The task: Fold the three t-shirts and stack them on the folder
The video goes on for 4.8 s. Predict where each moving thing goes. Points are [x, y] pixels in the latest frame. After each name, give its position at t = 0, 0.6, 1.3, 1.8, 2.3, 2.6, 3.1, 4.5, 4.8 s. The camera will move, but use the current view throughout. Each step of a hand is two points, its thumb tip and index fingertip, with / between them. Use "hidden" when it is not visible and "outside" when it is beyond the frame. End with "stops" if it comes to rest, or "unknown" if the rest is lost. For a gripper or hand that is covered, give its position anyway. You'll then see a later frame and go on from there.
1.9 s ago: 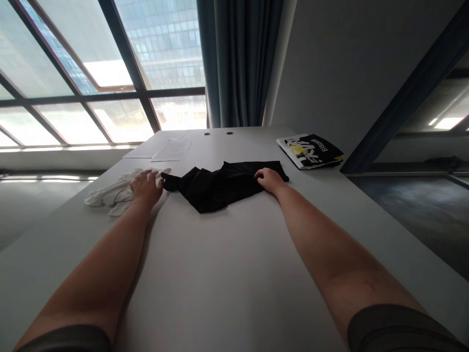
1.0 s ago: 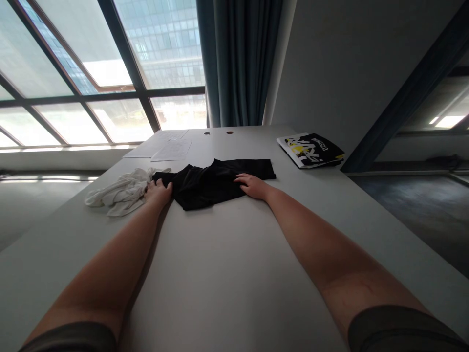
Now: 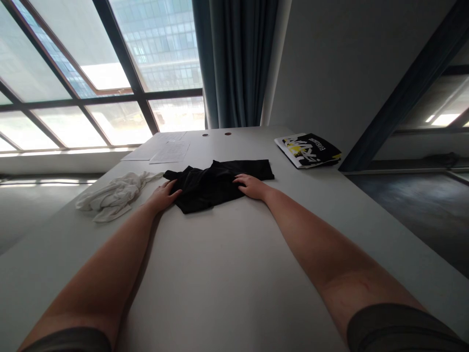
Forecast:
black Nike t-shirt: [214, 184] [224, 190] [231, 234] [235, 231] [233, 198] [232, 197] [229, 198] [223, 196] [221, 198]
left hand: [180, 190]/[176, 180] [201, 198]/[194, 182] [191, 195]/[195, 187] [207, 196]/[200, 186] [186, 191]/[180, 188] [179, 189]/[179, 181] [198, 194]/[195, 184] [175, 181]/[177, 185] [177, 194]/[176, 187]
right hand: [239, 187]/[232, 183] [235, 186]/[239, 190] [205, 211]/[207, 213] [223, 193]/[218, 182] [259, 171]/[258, 161] [262, 173]/[264, 164] [243, 183]/[245, 175] [210, 228]/[194, 231] [210, 235]/[192, 243]

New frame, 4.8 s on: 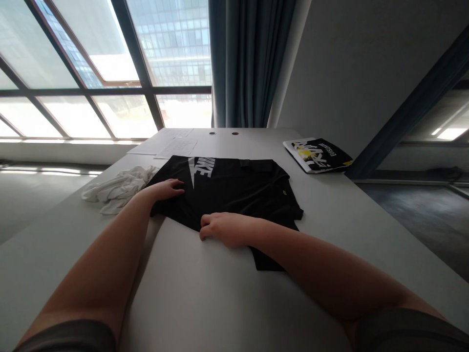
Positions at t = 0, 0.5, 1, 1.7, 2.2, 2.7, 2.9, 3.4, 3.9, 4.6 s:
black Nike t-shirt: [230, 198] [231, 199] [240, 201] [250, 239] [245, 239] [238, 235] [232, 240] [234, 240] [233, 237] [237, 234]
left hand: [184, 191]/[183, 184] [189, 206]/[188, 185] [207, 207]/[195, 206] [244, 292]/[247, 294] [231, 210]/[235, 199] [211, 202]/[212, 192] [205, 212]/[206, 199] [228, 191]/[218, 187] [245, 178]/[239, 170] [241, 175]/[235, 167]
right hand: [220, 235]/[201, 242] [244, 231]/[242, 220] [268, 216]/[268, 203] [278, 203]/[277, 191] [274, 197]/[272, 183] [278, 193]/[280, 183] [276, 193]/[279, 183] [285, 187]/[289, 184] [304, 185]/[306, 183] [278, 248]/[289, 250]

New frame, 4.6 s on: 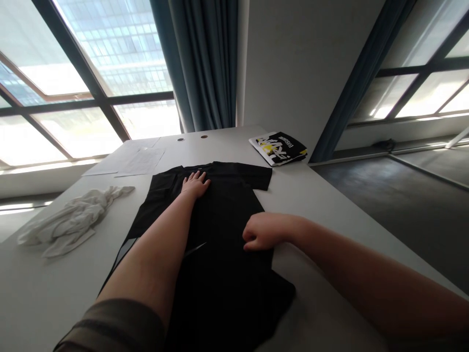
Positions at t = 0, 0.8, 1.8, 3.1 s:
left hand: [210, 180]/[205, 173] [206, 185]/[203, 179] [179, 188]/[177, 182] [179, 188]/[175, 182]
right hand: [246, 250]/[256, 248] [230, 187]/[230, 179] [258, 176]/[265, 172] [245, 168]/[243, 159]

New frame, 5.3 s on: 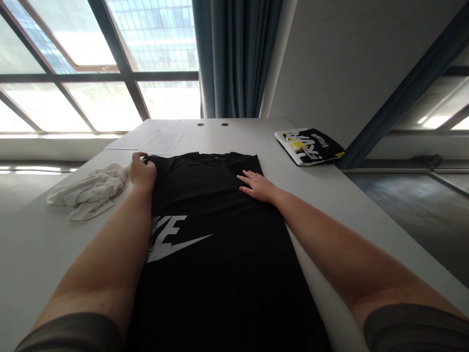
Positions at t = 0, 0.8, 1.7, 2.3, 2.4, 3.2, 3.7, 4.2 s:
black Nike t-shirt: [218, 233] [222, 230] [222, 245] [222, 248] [221, 248] [202, 247] [203, 249] [228, 246]
right hand: [239, 188]/[237, 176] [239, 187]/[237, 175] [234, 213]/[225, 198] [251, 232]/[240, 213] [251, 232]/[240, 215] [159, 181]/[162, 172] [172, 167]/[174, 167] [215, 169]/[213, 169]

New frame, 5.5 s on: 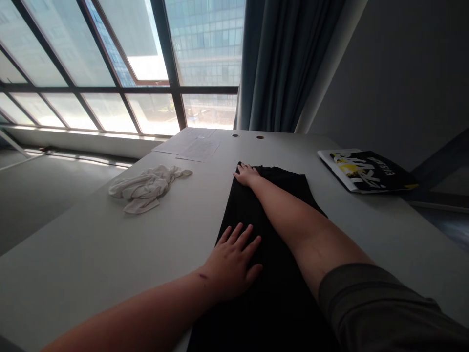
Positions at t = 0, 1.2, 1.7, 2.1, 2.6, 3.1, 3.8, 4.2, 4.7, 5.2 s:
black Nike t-shirt: [264, 244] [275, 254] [282, 257] [282, 258] [279, 259] [261, 258] [256, 253] [254, 250] [263, 263] [262, 260]
left hand: [263, 268]/[262, 238] [272, 321]/[290, 301] outside outside outside outside outside outside [179, 350]/[210, 324] [197, 284]/[212, 261]
right hand: [235, 173]/[239, 165] [304, 183]/[302, 178] [308, 182]/[306, 178] [303, 183]/[301, 180] [302, 180]/[301, 175] [278, 165]/[276, 160] [263, 179]/[263, 171] [268, 174]/[269, 169] [283, 252]/[266, 241] [304, 329]/[283, 281]

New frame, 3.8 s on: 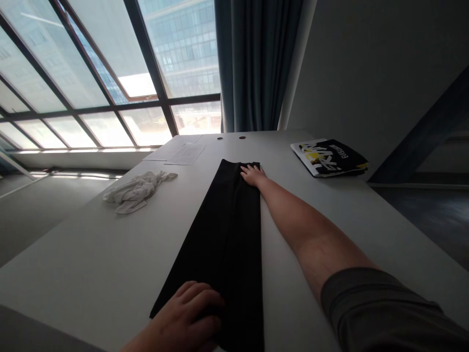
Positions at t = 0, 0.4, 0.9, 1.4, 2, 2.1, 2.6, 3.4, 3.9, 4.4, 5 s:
black Nike t-shirt: [227, 235] [226, 233] [226, 238] [226, 237] [226, 238] [226, 242] [231, 222] stops
left hand: [215, 332]/[222, 324] [216, 330]/[234, 296] [156, 306]/[179, 284] [173, 260]/[186, 242] [177, 286]/[194, 280] [175, 293]/[194, 286] [205, 226]/[200, 230] [222, 274]/[235, 242] [209, 235]/[210, 230] [201, 230]/[197, 231] [213, 242]/[218, 225]
right hand: [240, 174]/[241, 167] [244, 169]/[246, 165] [246, 230]/[231, 222] [258, 286]/[242, 250] [262, 299]/[230, 282] [266, 311]/[234, 294] [256, 232]/[266, 241] [247, 260]/[237, 233] [235, 244]/[221, 224] [229, 243]/[220, 225] [223, 252]/[217, 232]

